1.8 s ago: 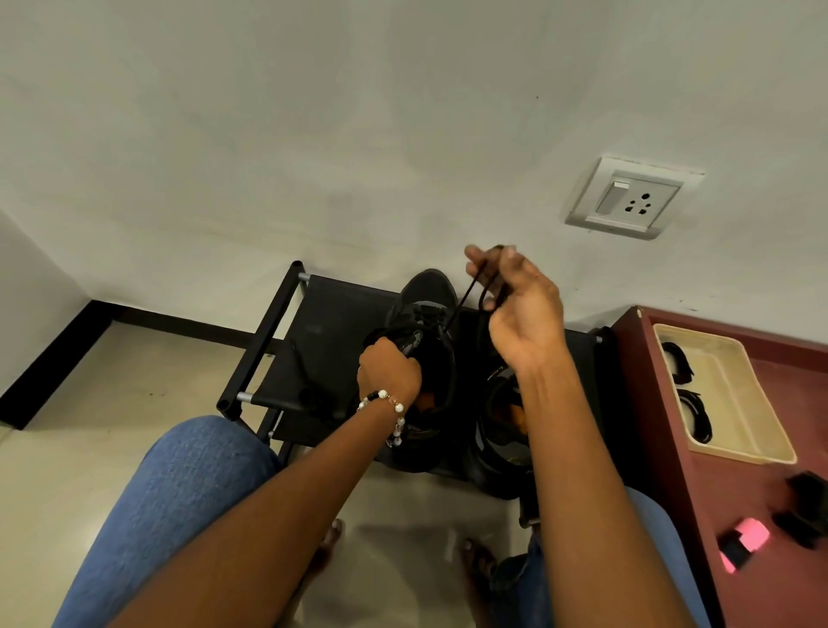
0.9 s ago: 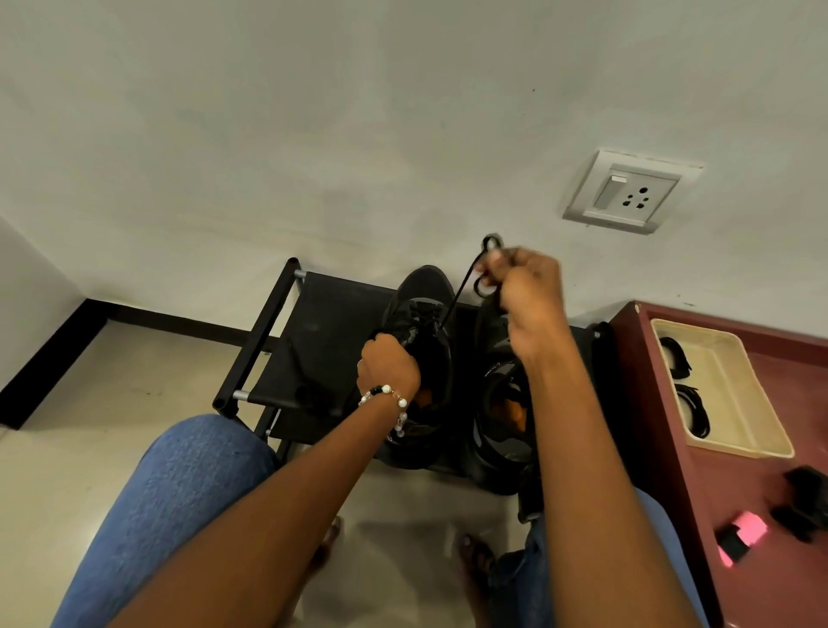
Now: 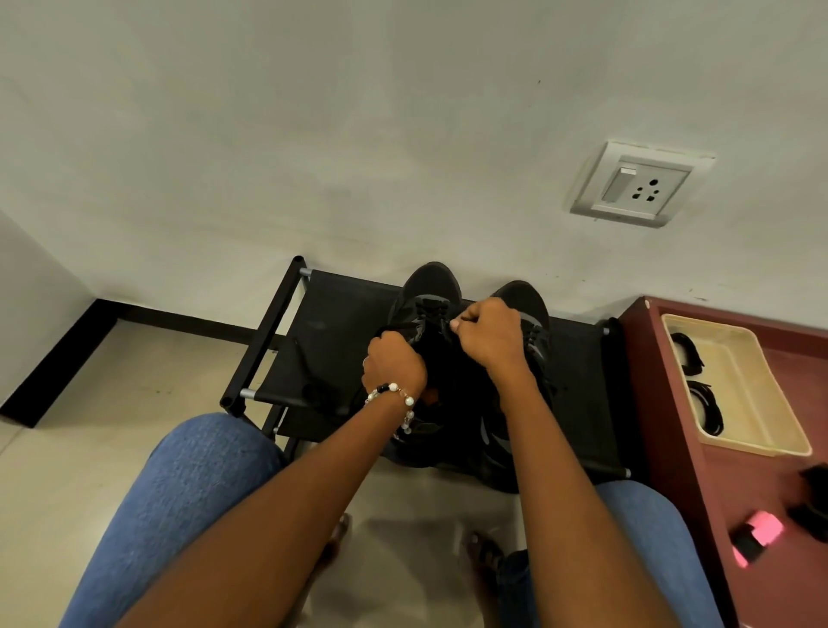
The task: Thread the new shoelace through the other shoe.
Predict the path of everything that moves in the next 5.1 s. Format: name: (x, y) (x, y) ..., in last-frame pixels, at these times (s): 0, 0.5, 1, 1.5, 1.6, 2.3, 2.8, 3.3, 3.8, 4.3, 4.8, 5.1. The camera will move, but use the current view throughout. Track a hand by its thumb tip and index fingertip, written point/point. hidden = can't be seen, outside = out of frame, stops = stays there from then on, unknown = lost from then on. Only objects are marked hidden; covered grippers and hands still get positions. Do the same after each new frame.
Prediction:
black shoelace: (446, 324) (443, 317) (423, 331) (419, 329) (418, 329) (417, 328) (413, 326) (416, 325) (391, 284) (411, 325) (392, 268) (391, 312)
left hand: (413, 345)/(400, 351) (428, 339)/(413, 346) (420, 328)/(413, 323) (415, 328)/(408, 317) (417, 328)/(408, 319) (417, 327)/(411, 319) (403, 317)/(410, 323) (406, 317)/(405, 329) (358, 239)/(375, 247) (402, 329)/(399, 332) (368, 236)/(376, 235) (400, 238)/(410, 254)
right hand: (456, 322)/(464, 337) (471, 312)/(457, 314) (435, 327)/(432, 331) (431, 330)/(425, 339) (431, 330)/(423, 339) (424, 327)/(418, 332) (419, 328)/(417, 331) (428, 335)/(423, 320) (452, 341)/(469, 347) (447, 347)/(447, 360) (442, 359)/(445, 363) (442, 357)/(445, 363)

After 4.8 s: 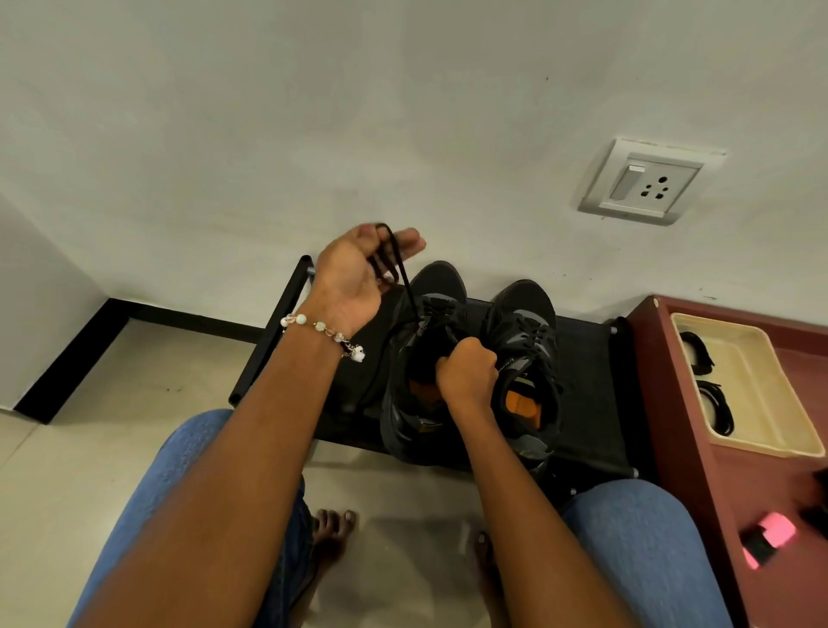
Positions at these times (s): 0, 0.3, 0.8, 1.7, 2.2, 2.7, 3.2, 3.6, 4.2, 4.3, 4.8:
black shoelace: (400, 265) (399, 310) (405, 314) (383, 330) (416, 323) (397, 263) (409, 249) (359, 248) (399, 231) (411, 250) (412, 274)
left hand: (376, 234)/(384, 232) (407, 236)/(418, 252) (406, 280)/(416, 300) (389, 293)/(355, 312) (411, 316)/(405, 320) (401, 224)/(418, 223) (412, 219)/(425, 195) (360, 203)/(369, 183) (346, 224)/(348, 208) (369, 231)/(377, 217) (394, 257)/(389, 275)
right hand: (449, 357)/(452, 361) (449, 355)/(453, 361) (450, 355)/(454, 360) (452, 354)/(455, 357) (453, 355)/(456, 357) (440, 350)/(454, 350) (380, 280)/(386, 268) (368, 351)/(379, 296) (458, 240)/(442, 254) (465, 251)/(450, 267) (460, 298)/(453, 307)

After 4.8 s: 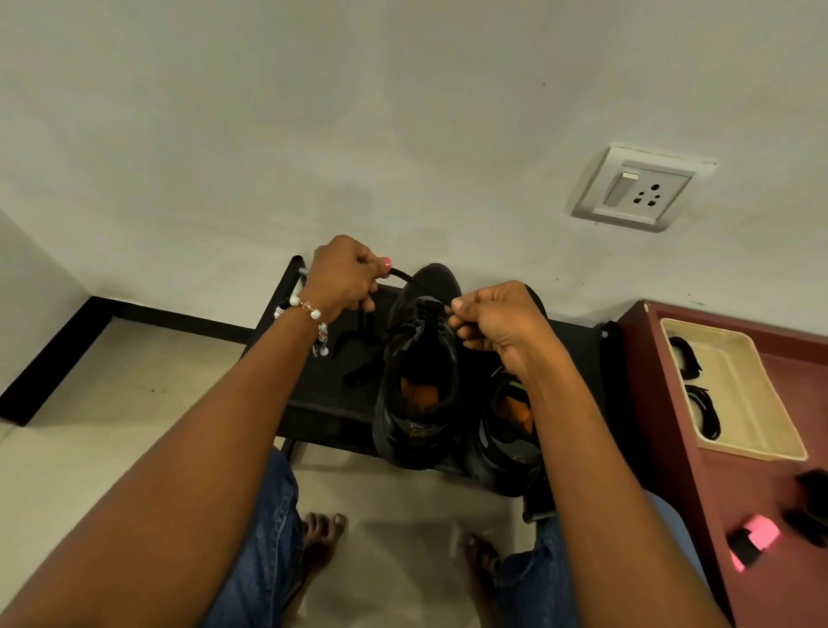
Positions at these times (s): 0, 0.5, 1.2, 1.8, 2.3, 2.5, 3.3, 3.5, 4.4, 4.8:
black shoelace: (406, 277) (446, 304) (441, 336) (445, 338) (451, 338) (452, 338) (465, 323) (500, 294) (517, 262) (452, 326)
left hand: (388, 260)/(383, 278) (447, 313)/(459, 292) (435, 329)/(434, 329) (439, 331)/(438, 329) (446, 340)/(442, 336) (445, 339)/(441, 335) (438, 357)/(403, 314) (421, 360)/(379, 331) (414, 358)/(378, 328) (412, 355)/(385, 332)
right hand: (454, 302)/(447, 311) (453, 292)/(458, 303) (441, 351)/(454, 343) (442, 353)/(455, 347) (471, 361)/(449, 350) (465, 342)/(451, 339) (488, 307)/(486, 329) (557, 262)/(539, 265) (558, 226)/(553, 231) (453, 329)/(459, 338)

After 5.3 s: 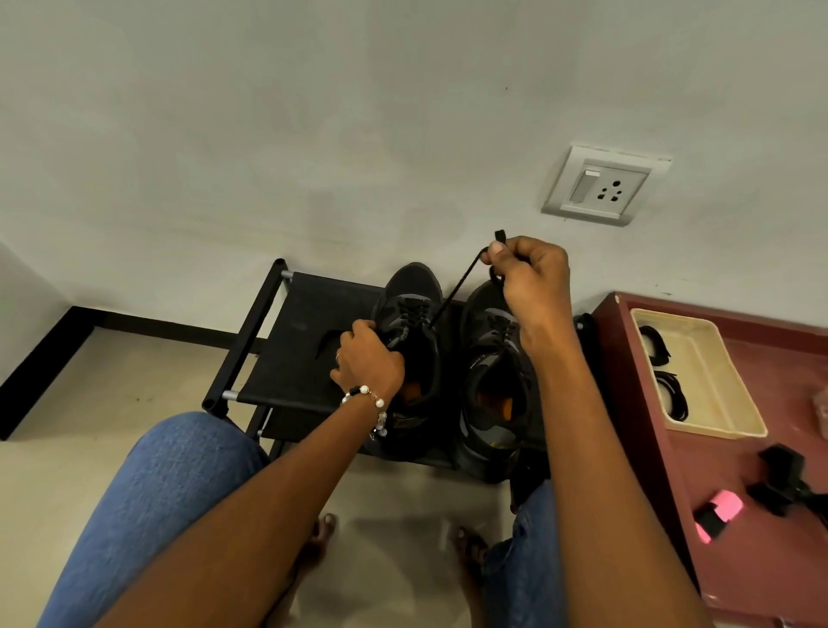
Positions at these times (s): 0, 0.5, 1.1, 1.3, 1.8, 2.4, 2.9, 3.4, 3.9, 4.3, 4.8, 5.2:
black shoelace: (471, 268) (477, 318) (408, 326) (406, 331) (400, 335) stops
left hand: (390, 351)/(370, 324) (403, 347)/(372, 318) (405, 340)/(396, 327) (399, 334)/(393, 324) (396, 334)/(389, 324) (397, 341)/(391, 329) (385, 331)/(391, 326) (390, 324)/(390, 325) (390, 323)/(390, 325) (388, 331)/(390, 329) (389, 329)/(391, 325) (391, 326)/(389, 333)
right hand: (492, 245)/(478, 259) (509, 302)/(510, 298) (412, 317)/(415, 324) (418, 326)/(411, 325) (408, 332)/(409, 335) (407, 331)/(407, 332) (404, 332)/(403, 341) (400, 351)/(407, 341) (413, 336)/(401, 329) (414, 335)/(413, 334) (400, 337)/(402, 331) (405, 336)/(409, 330)

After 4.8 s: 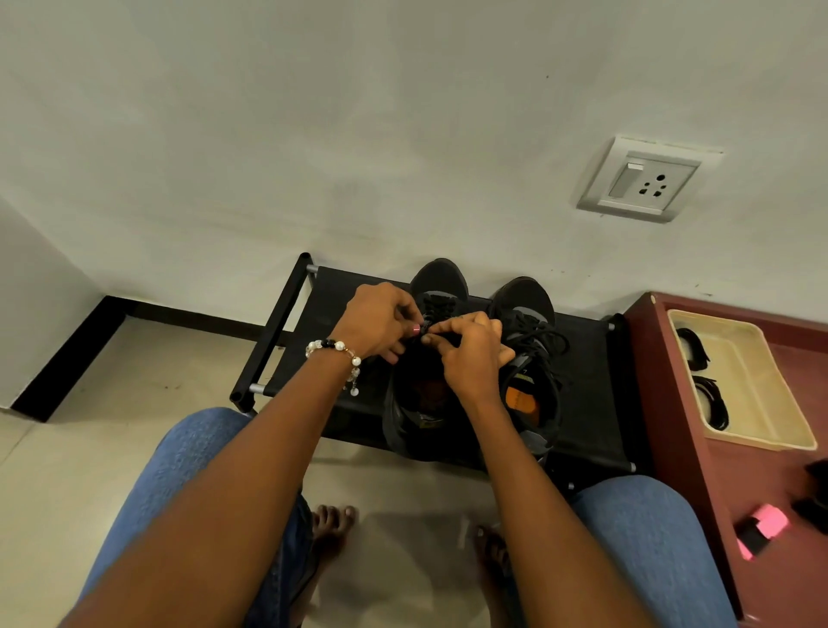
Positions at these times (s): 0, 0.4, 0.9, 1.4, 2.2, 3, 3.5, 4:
black shoelace: (424, 331) (426, 328) (425, 326) (424, 317) (436, 310) (423, 307) (440, 175) (436, 144)
left hand: (416, 326)/(418, 322) (418, 323)/(416, 330) (415, 321)/(415, 327) (412, 297)/(412, 308) (422, 298)/(426, 304) (413, 273)/(422, 291) (418, 1)/(439, 15) outside
right hand: (426, 334)/(429, 328) (432, 333)/(436, 327) (442, 346)/(444, 320) (448, 347)/(460, 318) (453, 357)/(463, 330) (445, 363)/(461, 335) (445, 365)/(473, 320) (455, 352)/(472, 320)

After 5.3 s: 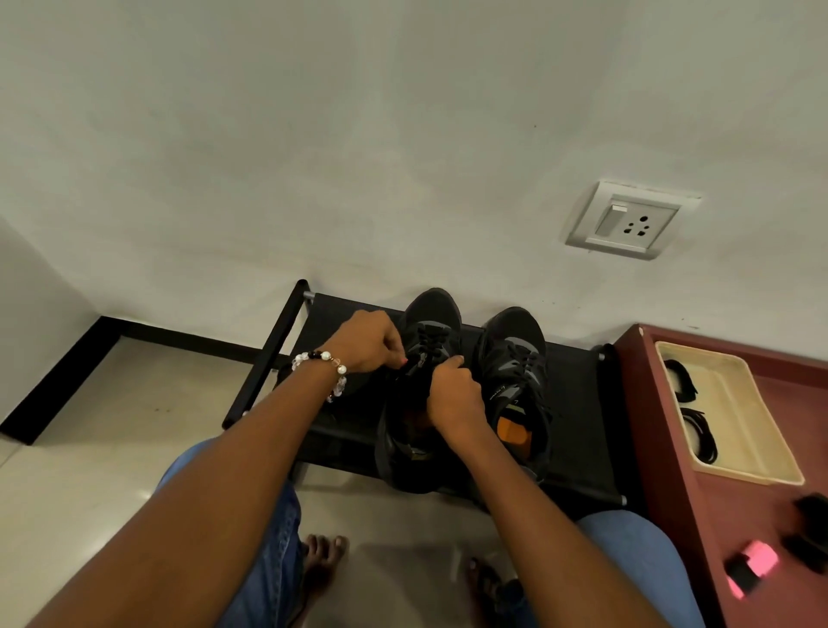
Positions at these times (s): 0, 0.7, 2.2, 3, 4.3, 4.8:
black shoelace: (408, 364) (396, 288) (445, 326) (444, 333) (449, 367) (452, 363)
left hand: (402, 361)/(400, 361) (379, 247)/(392, 247) (411, 298)/(409, 301) (444, 340)/(453, 319) (442, 362)/(439, 364) (454, 370)/(428, 355)
right hand: (444, 391)/(467, 347) (438, 329)/(445, 338) (473, 314)/(475, 332) (444, 323)/(451, 332) (456, 368)/(449, 371) (454, 353)/(459, 372)

